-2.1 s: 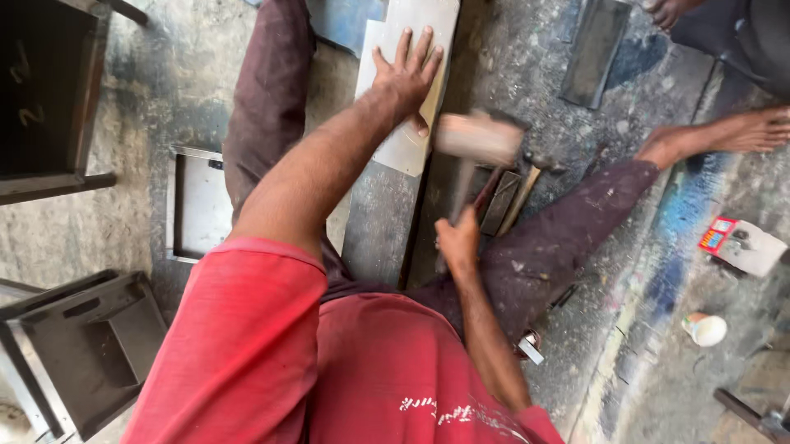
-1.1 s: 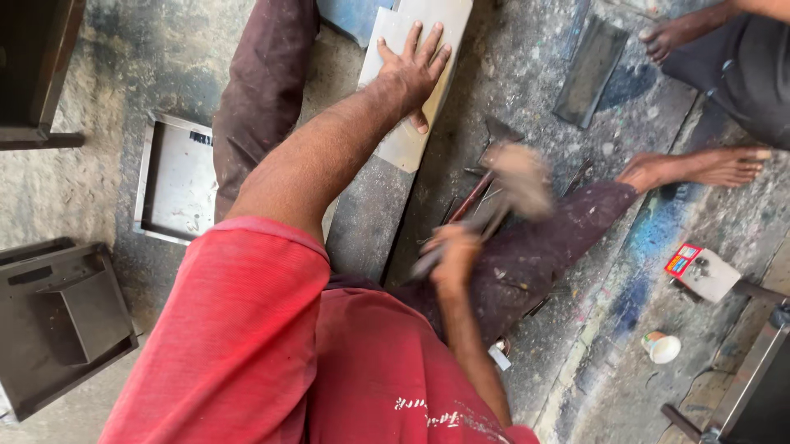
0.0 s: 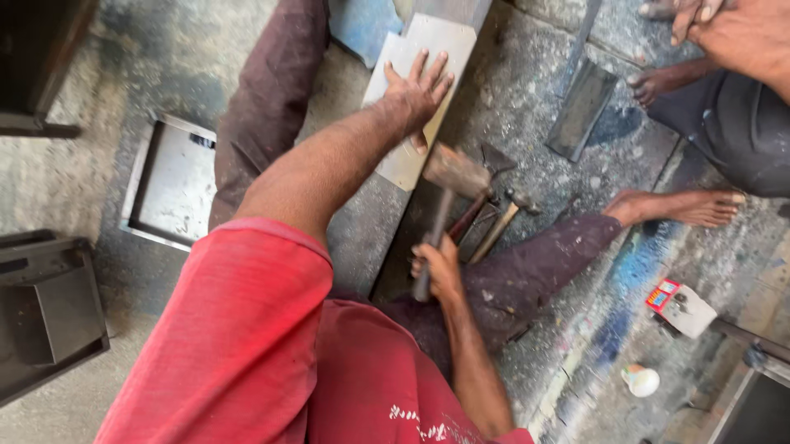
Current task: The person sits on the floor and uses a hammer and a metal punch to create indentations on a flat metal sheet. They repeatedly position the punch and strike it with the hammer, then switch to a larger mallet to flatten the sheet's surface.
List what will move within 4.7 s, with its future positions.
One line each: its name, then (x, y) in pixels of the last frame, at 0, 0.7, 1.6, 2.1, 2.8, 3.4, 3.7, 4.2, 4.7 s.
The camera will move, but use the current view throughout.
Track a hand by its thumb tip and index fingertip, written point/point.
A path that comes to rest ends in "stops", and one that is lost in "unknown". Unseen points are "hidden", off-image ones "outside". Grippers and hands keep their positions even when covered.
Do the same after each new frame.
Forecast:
notched flat metal sheet: (417, 101) (417, 102) (415, 107) (413, 101) (409, 100) (403, 118) (388, 126) (394, 121) (395, 122)
large wooden mallet: (451, 192) (480, 130) (496, 106) (449, 180) (428, 226) (430, 229) (437, 233) (566, 274) (502, 259)
left hand: (418, 156)/(450, 72) (418, 156)/(450, 74) (415, 158)/(448, 78) (414, 159)/(447, 77) (411, 151)/(435, 129) (446, 119)/(435, 104) (413, 110)/(401, 86) (392, 106)/(377, 97) (393, 107)/(374, 94)
right hand: (444, 254)/(452, 249) (452, 188)/(463, 182) (464, 158)/(472, 150) (422, 233)/(429, 225) (408, 275)/(411, 266) (406, 261)/(410, 258) (415, 264)/(421, 262) (457, 288)/(474, 281) (425, 278)/(437, 277)

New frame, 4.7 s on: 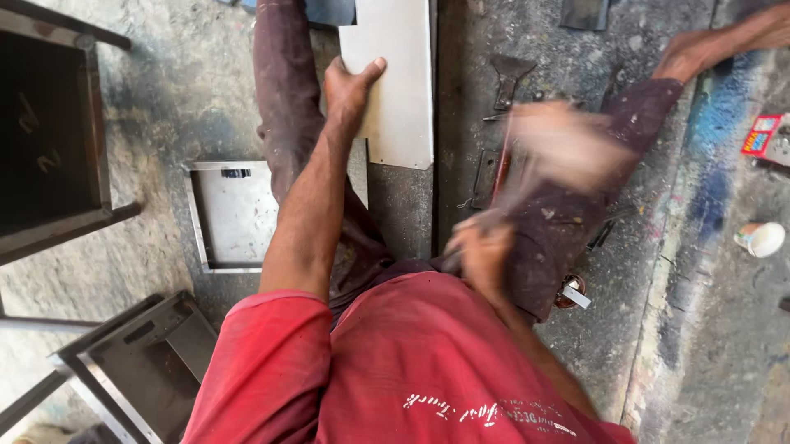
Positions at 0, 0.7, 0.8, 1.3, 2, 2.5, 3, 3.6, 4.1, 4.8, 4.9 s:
large wooden mallet: (551, 169) (630, 171) (566, 168) (466, 107) (520, 105) (443, 136) (586, 143) (452, 169) (741, 120) (447, 57) (526, 31)
right hand: (478, 218)/(489, 213) (500, 220)/(510, 215) (464, 213)/(475, 204) (442, 194)/(452, 184) (465, 170)/(461, 184) (438, 227)/(444, 216) (491, 227)/(500, 223) (441, 246)/(448, 238) (579, 166)/(588, 164) (428, 143)/(435, 142) (467, 152)/(472, 149)

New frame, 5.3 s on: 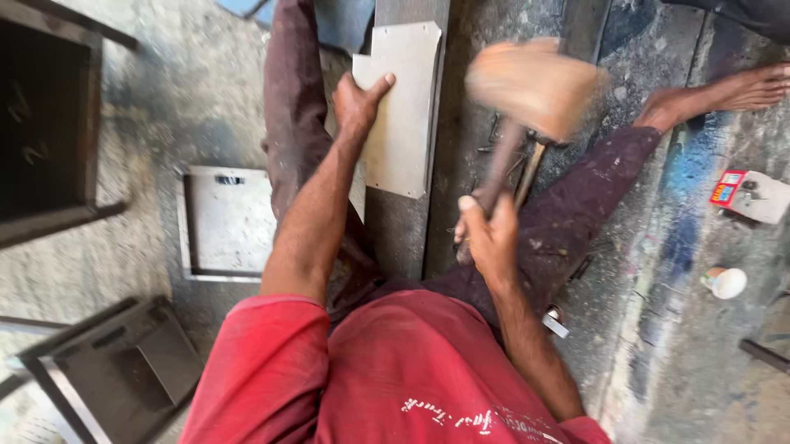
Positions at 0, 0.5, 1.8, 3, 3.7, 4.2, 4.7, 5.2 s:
large wooden mallet: (525, 116) (725, 145) (598, 1) (448, 174) (451, 157) (524, 107) (448, 80) (507, 2)
left hand: (394, 78)/(367, 78) (393, 80)/(366, 78) (377, 73)/(353, 78) unknown
right hand: (466, 204)/(473, 203) (550, 184)/(555, 188) (475, 124)/(480, 127) (461, 242)/(465, 243) (467, 226)/(469, 229) (471, 196)/(466, 197) (457, 166)/(458, 172) (464, 109)/(463, 119)

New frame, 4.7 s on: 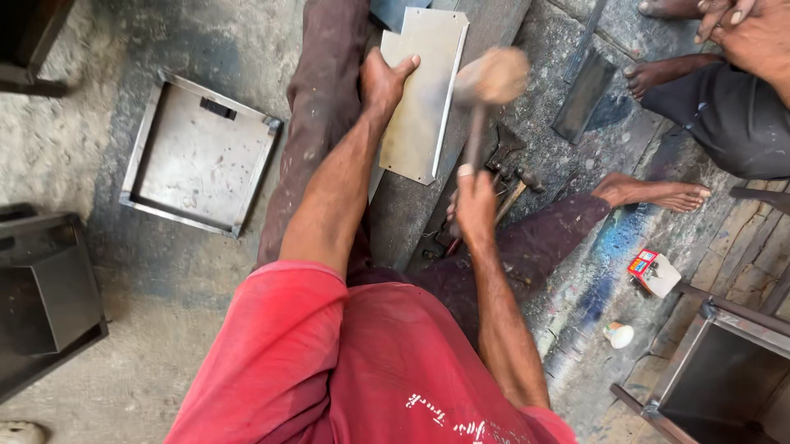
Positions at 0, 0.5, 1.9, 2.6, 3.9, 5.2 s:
large wooden mallet: (488, 99) (570, 55) (667, 100) (496, 38) (516, 71) (534, 119)
left hand: (421, 54)/(394, 48) (417, 63)/(388, 58) (400, 105)/(364, 52) (405, 100)/(367, 39) (409, 99)/(372, 41) (416, 90)/(375, 30)
right hand: (469, 177)/(465, 184) (499, 129)/(490, 138) (585, 142)/(578, 144) (467, 123)/(479, 134) (474, 162)/(478, 174) (490, 206)/(490, 209)

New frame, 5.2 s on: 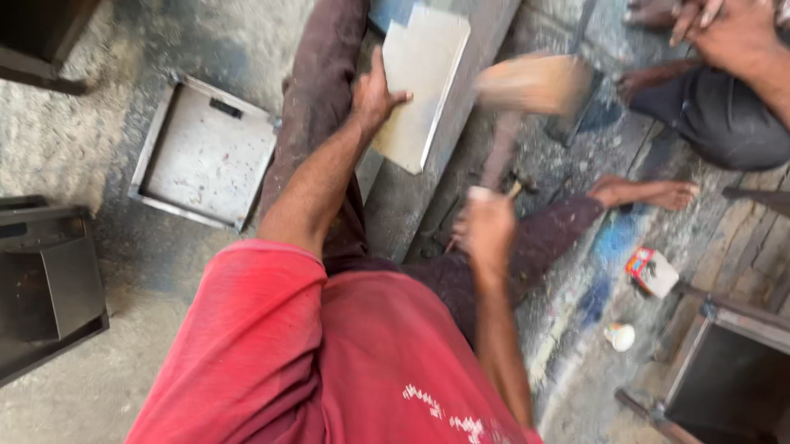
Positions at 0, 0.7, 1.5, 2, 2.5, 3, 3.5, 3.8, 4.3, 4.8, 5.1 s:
notched flat metal sheet: (421, 88) (420, 89) (415, 92) (414, 95) (418, 92) (409, 98) (406, 95) (402, 94) (401, 93) (450, 53) (431, 116)
large wooden mallet: (522, 107) (641, 202) (715, 262) (477, 182) (502, 167) (515, 150) (487, 88) (488, 74) (498, 35) (475, 196) (473, 192)
left hand: (413, 91)/(374, 36) (414, 95)/(379, 50) (413, 84)/(378, 55) (410, 83)/(373, 51) (409, 89)/(376, 63) (404, 100)/(377, 80) (401, 102)/(375, 80) (398, 103)/(371, 81) (397, 103)/(368, 83) (445, 65)/(441, 65) (405, 113)/(405, 113)
right hand: (483, 192)/(483, 195) (501, 234)/(496, 228) (521, 267)/(505, 256) (450, 241)/(455, 243) (461, 244)/(457, 248) (461, 213)/(462, 213) (462, 179)/(464, 190) (474, 156)/(473, 170) (478, 115)/(482, 130) (454, 221)/(444, 240) (447, 227)/(447, 237)

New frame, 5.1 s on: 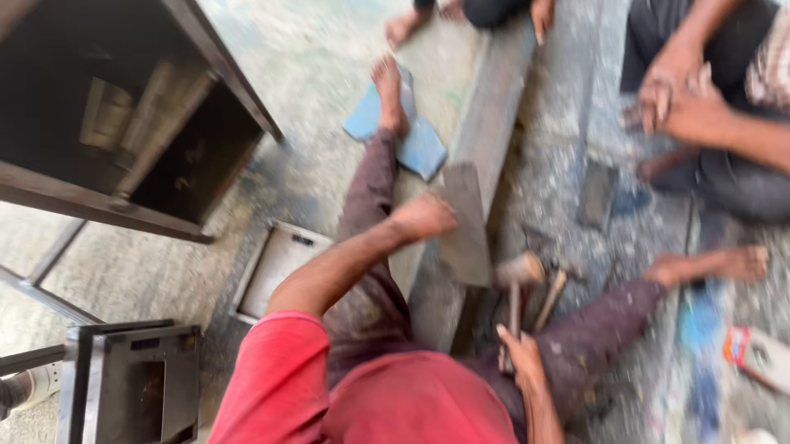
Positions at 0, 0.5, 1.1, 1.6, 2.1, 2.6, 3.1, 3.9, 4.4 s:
notched flat metal sheet: (463, 224) (447, 222) (444, 219) (449, 219) (446, 218) (446, 222) (438, 211) (430, 211) (438, 212)
large wooden mallet: (517, 286) (501, 287) (524, 171) (546, 178) (478, 243) (478, 290) (509, 274) (576, 264) (583, 266)
left hand: (440, 225)/(441, 225) (433, 238)/(413, 217) (428, 234)/(412, 208) (432, 232)/(411, 222) (432, 226)/(409, 220) (435, 225)/(411, 218) (420, 226)/(402, 209) (422, 186)/(429, 168) (446, 257)/(470, 209)
right hand: (498, 324)/(501, 335) (484, 350)/(492, 360) (515, 235)/(515, 246) (523, 241)/(523, 251) (490, 317)/(496, 316) (492, 356)/(498, 355) (499, 333)/(497, 339) (558, 294)/(556, 298) (591, 308)/(590, 309)

